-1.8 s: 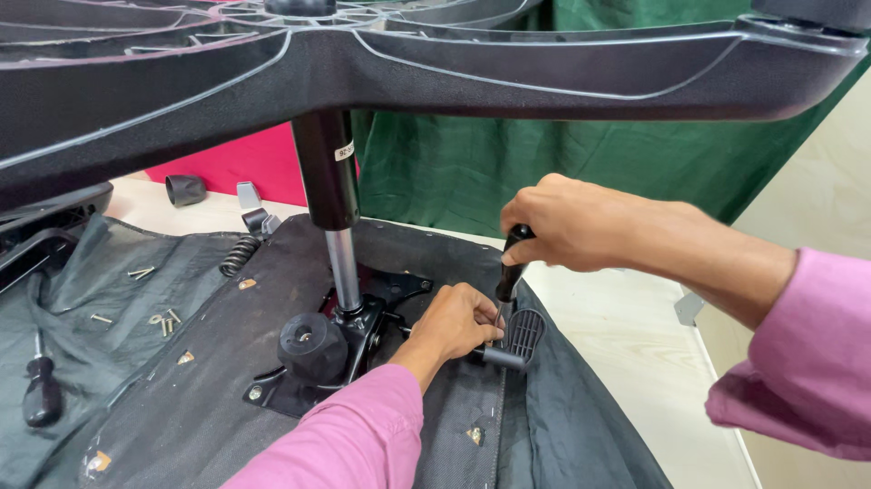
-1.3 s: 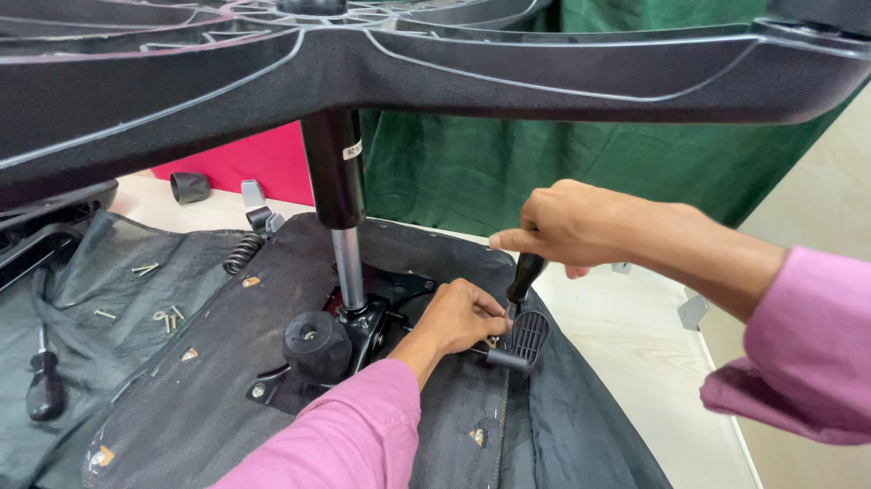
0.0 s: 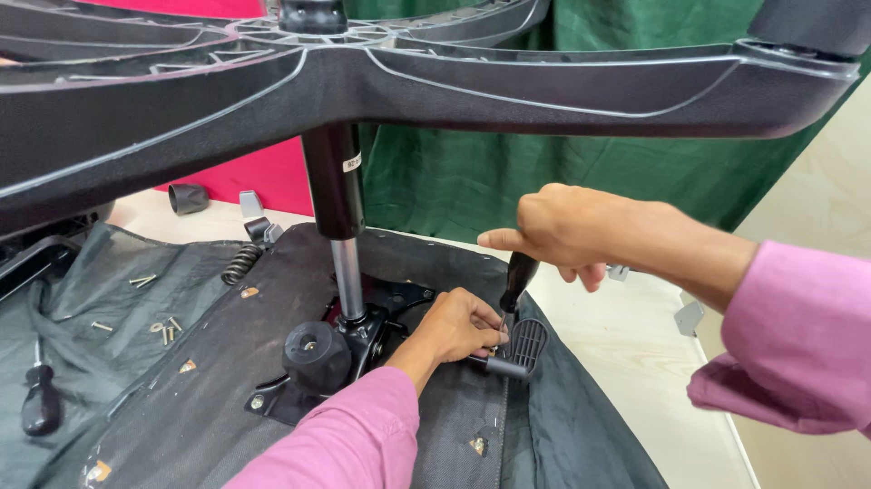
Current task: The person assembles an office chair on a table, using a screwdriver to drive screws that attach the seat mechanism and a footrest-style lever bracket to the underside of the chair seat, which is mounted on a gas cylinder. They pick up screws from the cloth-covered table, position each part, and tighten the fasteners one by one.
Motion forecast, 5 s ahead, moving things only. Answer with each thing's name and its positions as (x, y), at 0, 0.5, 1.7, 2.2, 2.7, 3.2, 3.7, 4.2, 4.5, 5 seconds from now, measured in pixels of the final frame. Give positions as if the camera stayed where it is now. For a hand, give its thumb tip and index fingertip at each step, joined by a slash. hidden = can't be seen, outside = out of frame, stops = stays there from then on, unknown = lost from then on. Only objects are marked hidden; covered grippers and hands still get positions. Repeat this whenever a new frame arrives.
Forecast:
right hand: (501, 245)/(569, 266) (489, 280)/(502, 261) (509, 255)/(576, 278) (493, 280)/(509, 259) (543, 284)/(570, 272) (506, 281)/(525, 259) (506, 260)/(580, 270) (493, 283)/(498, 266) (490, 281)/(488, 239) (522, 264)/(577, 281)

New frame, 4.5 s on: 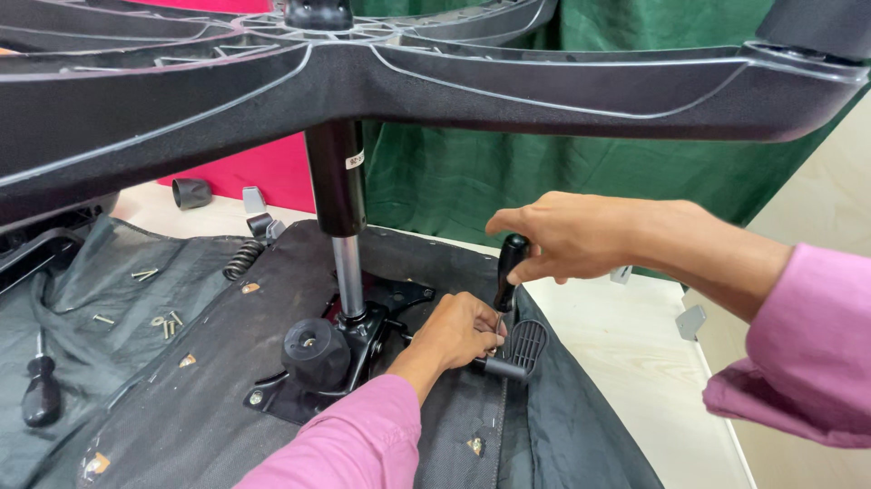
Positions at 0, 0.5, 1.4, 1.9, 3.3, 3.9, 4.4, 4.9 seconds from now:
black-handled screwdriver: (506, 284) (515, 300) (513, 294) (514, 308) (501, 305) (512, 312) (545, 336) (372, 401)
left hand: (499, 342)/(500, 338) (498, 348)/(500, 338) (498, 350)/(501, 342) (496, 354)/(498, 339) (494, 358)/(491, 343) (472, 344)/(488, 338) (499, 344)/(486, 325) (283, 446)/(284, 429)
right hand: (488, 283)/(485, 241) (520, 266)/(577, 282) (510, 288)/(518, 267) (524, 311)/(537, 287) (511, 307)/(519, 290) (507, 293)/(544, 307) (566, 341)/(578, 358) (390, 406)/(416, 394)

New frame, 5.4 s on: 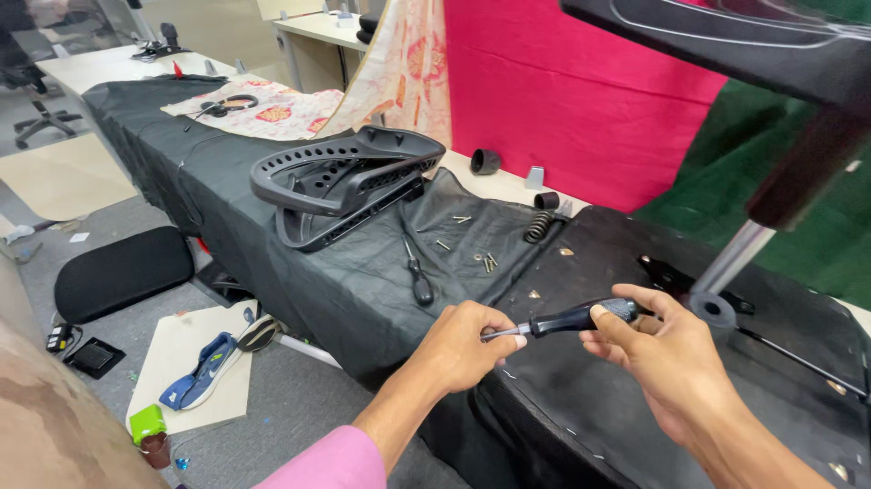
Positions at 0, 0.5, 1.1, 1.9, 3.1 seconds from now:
black-handled screwdriver: (561, 322) (480, 266) (469, 252) (477, 260) (477, 260)
left hand: (519, 341)/(515, 342) (459, 291)/(462, 289) (465, 278)/(468, 281) (495, 296)/(514, 285) (562, 298)/(561, 281)
right hand: (602, 311)/(615, 292) (472, 262)/(491, 257) (460, 252)/(450, 265) (489, 284)/(524, 311) (620, 334)/(660, 330)

